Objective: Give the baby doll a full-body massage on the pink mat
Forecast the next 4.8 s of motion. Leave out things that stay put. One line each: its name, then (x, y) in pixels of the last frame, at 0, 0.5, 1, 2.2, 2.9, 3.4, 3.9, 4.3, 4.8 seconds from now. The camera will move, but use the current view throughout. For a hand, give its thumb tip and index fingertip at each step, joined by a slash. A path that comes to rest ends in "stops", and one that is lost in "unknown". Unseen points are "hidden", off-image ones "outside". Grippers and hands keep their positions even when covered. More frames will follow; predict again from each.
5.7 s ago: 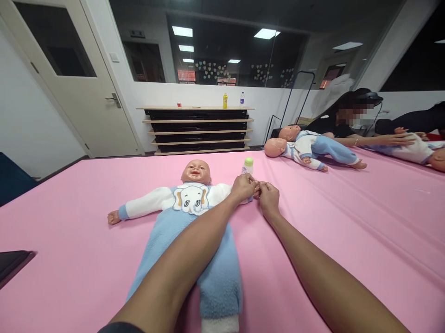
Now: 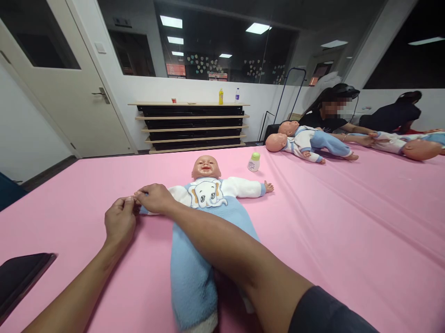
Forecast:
right hand: (137, 194)/(137, 198) (138, 194)/(137, 197) (138, 191)/(139, 197) (137, 192)/(138, 195) (135, 192)/(143, 195) (141, 184)/(145, 190) (143, 185)/(146, 179) (168, 213)/(161, 206) outside/(244, 283)

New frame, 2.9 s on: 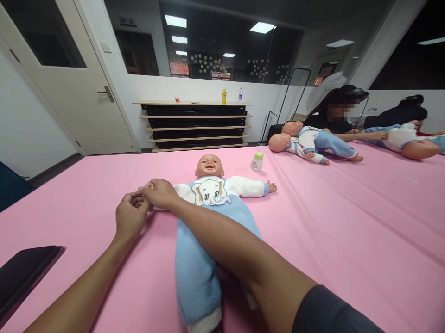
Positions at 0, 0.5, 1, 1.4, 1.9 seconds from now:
left hand: (152, 197)/(146, 193) (153, 196)/(151, 197) (145, 194)/(143, 190) (144, 198)/(142, 195) (138, 198)/(138, 190)
right hand: (140, 189)/(147, 192) (146, 181)/(150, 187) (148, 182)/(151, 176) (174, 210)/(167, 203) (252, 330)/(248, 279)

